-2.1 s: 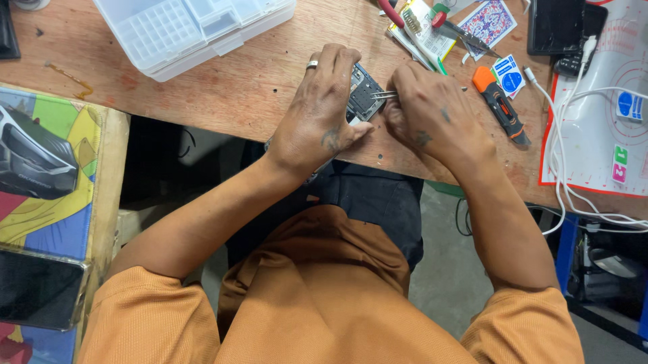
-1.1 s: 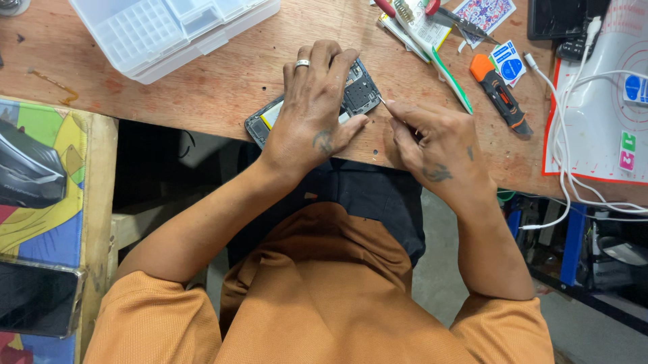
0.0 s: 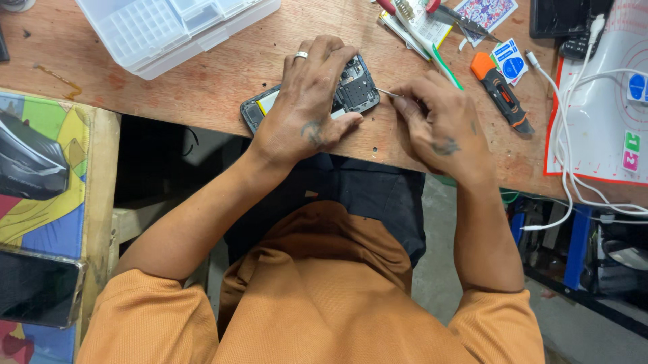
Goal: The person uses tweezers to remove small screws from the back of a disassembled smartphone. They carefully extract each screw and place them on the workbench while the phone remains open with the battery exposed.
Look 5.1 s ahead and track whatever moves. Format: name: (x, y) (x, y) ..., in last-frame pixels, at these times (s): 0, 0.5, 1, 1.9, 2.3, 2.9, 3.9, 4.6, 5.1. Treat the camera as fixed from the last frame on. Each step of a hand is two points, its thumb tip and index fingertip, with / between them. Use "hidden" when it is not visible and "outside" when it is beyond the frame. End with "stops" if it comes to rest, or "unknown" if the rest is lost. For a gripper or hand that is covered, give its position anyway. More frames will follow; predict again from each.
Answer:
metal tweezers: (399, 98) (410, 104) (393, 113) (388, 105) (393, 113) (387, 109) (393, 93) (383, 88) (389, 84)
right hand: (398, 102)/(397, 94) (411, 107)/(409, 94) (389, 119)/(383, 101) (381, 110)/(376, 87) (390, 119)/(380, 92) (380, 116)/(372, 92) (367, 100)/(379, 92) (377, 94)/(387, 89) (377, 85)/(389, 85)

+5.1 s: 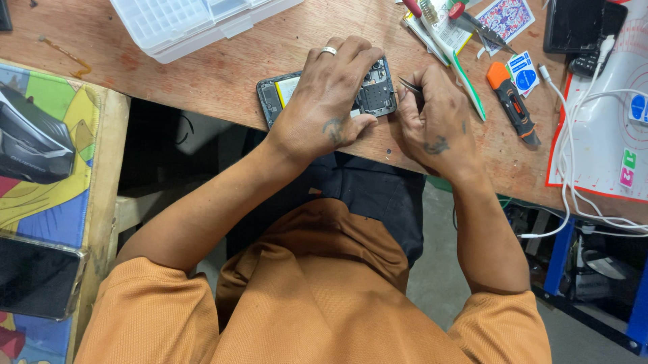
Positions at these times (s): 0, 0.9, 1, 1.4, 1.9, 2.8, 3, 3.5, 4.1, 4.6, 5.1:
metal tweezers: (413, 88) (436, 89) (439, 90) (438, 101) (437, 115) (432, 103) (405, 110) (399, 117) (400, 114) stops
left hand: (373, 125)/(382, 53) (378, 127)/(378, 54) (380, 127)/(377, 54) (384, 127)/(376, 52) (369, 123)/(382, 51) (382, 134)/(370, 55) (379, 131)/(370, 54) (385, 133)/(371, 56) (381, 136)/(371, 59) (379, 135)/(371, 56) (378, 129)/(371, 56)
right hand: (402, 89)/(413, 89) (418, 79)/(426, 87) (423, 80)/(429, 90) (483, 68)/(474, 83) (418, 109)/(424, 113) (422, 107)/(424, 75) (402, 121)/(407, 97) (397, 125)/(395, 101) (397, 116)/(395, 101) (393, 111)/(393, 90) (395, 113)/(394, 92)

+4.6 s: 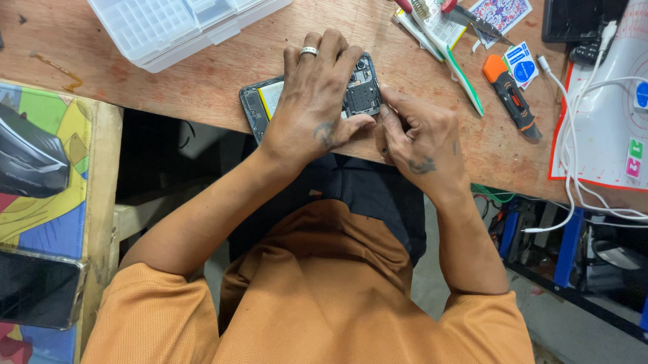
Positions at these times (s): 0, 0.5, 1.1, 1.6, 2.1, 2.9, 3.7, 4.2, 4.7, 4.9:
metal tweezers: (389, 107) (387, 108) (408, 106) (433, 128) (441, 114) (393, 105) (385, 100) (387, 96) (410, 116) (420, 129)
left hand: (371, 132)/(359, 52) (370, 126)/(359, 53) (369, 134)/(366, 58) (411, 108)/(391, 107) (400, 116)/(403, 117) (380, 126)/(365, 50) (380, 128)/(365, 55) (378, 126)/(363, 56) (388, 117)/(389, 68) (407, 112)/(400, 107)
right hand: (383, 108)/(383, 86) (385, 110)/(384, 88) (412, 115)/(415, 104) (432, 129)/(433, 116) (441, 126)/(448, 107) (395, 116)/(390, 96) (382, 109)/(385, 92) (383, 110)/(387, 90) (413, 126)/(414, 105) (424, 140)/(423, 117)

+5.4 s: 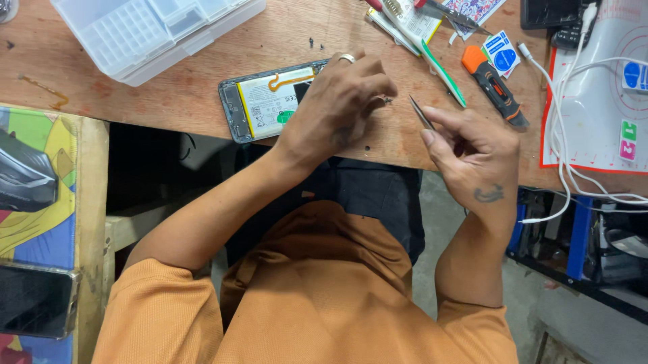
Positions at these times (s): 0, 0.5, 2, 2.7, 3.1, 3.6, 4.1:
metal tweezers: (423, 117) (374, 112) (384, 114) (366, 101) (387, 113) (418, 124) (374, 115)
left hand: (383, 102)/(387, 93) (342, 88)/(347, 67) (363, 76)/(357, 66) (342, 85)/(350, 69) (355, 86)/(358, 77) (392, 116)/(370, 103) (361, 117)/(351, 46)
right hand: (427, 133)/(429, 109) (379, 123)/(375, 103) (388, 127)/(389, 104) (371, 114)/(368, 95) (390, 123)/(391, 102) (424, 139)/(424, 114) (378, 129)/(371, 106)

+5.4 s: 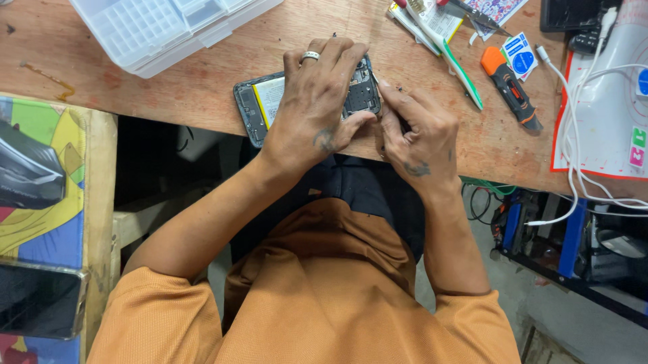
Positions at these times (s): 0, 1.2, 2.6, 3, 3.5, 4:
opened smartphone: (307, 100) (306, 104) (315, 97) (312, 87) (309, 93) (306, 96)
metal tweezers: (381, 92) (428, 114) (412, 103) (396, 112) (387, 102) (381, 101)
left hand: (372, 119)/(361, 46) (382, 115)/(380, 51) (375, 129)/(365, 48) (379, 140)/(374, 67) (383, 135)/(369, 72) (375, 137)/(366, 67)
right hand: (383, 106)/(383, 82) (430, 129)/(434, 102) (418, 116)/(419, 98) (400, 121)/(394, 99) (386, 115)/(385, 95) (380, 112)/(380, 90)

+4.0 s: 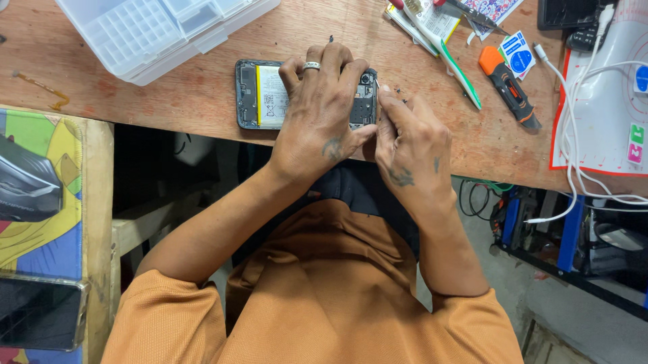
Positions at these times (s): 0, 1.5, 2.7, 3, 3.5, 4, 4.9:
metal tweezers: (382, 101) (379, 103) (377, 91) (395, 87) (406, 117) (425, 129) (426, 141)
left hand: (376, 138)/(366, 68) (378, 131)/(364, 65) (378, 133)/(364, 66) (385, 133)/(362, 65) (393, 97)/(396, 83) (420, 94)/(401, 96) (421, 88)/(396, 90)
right hand: (380, 112)/(380, 90) (381, 112)/(377, 92) (376, 101)/(376, 77) (393, 96)/(397, 67) (411, 125)/(407, 101) (425, 142)/(429, 113) (427, 157)/(432, 130)

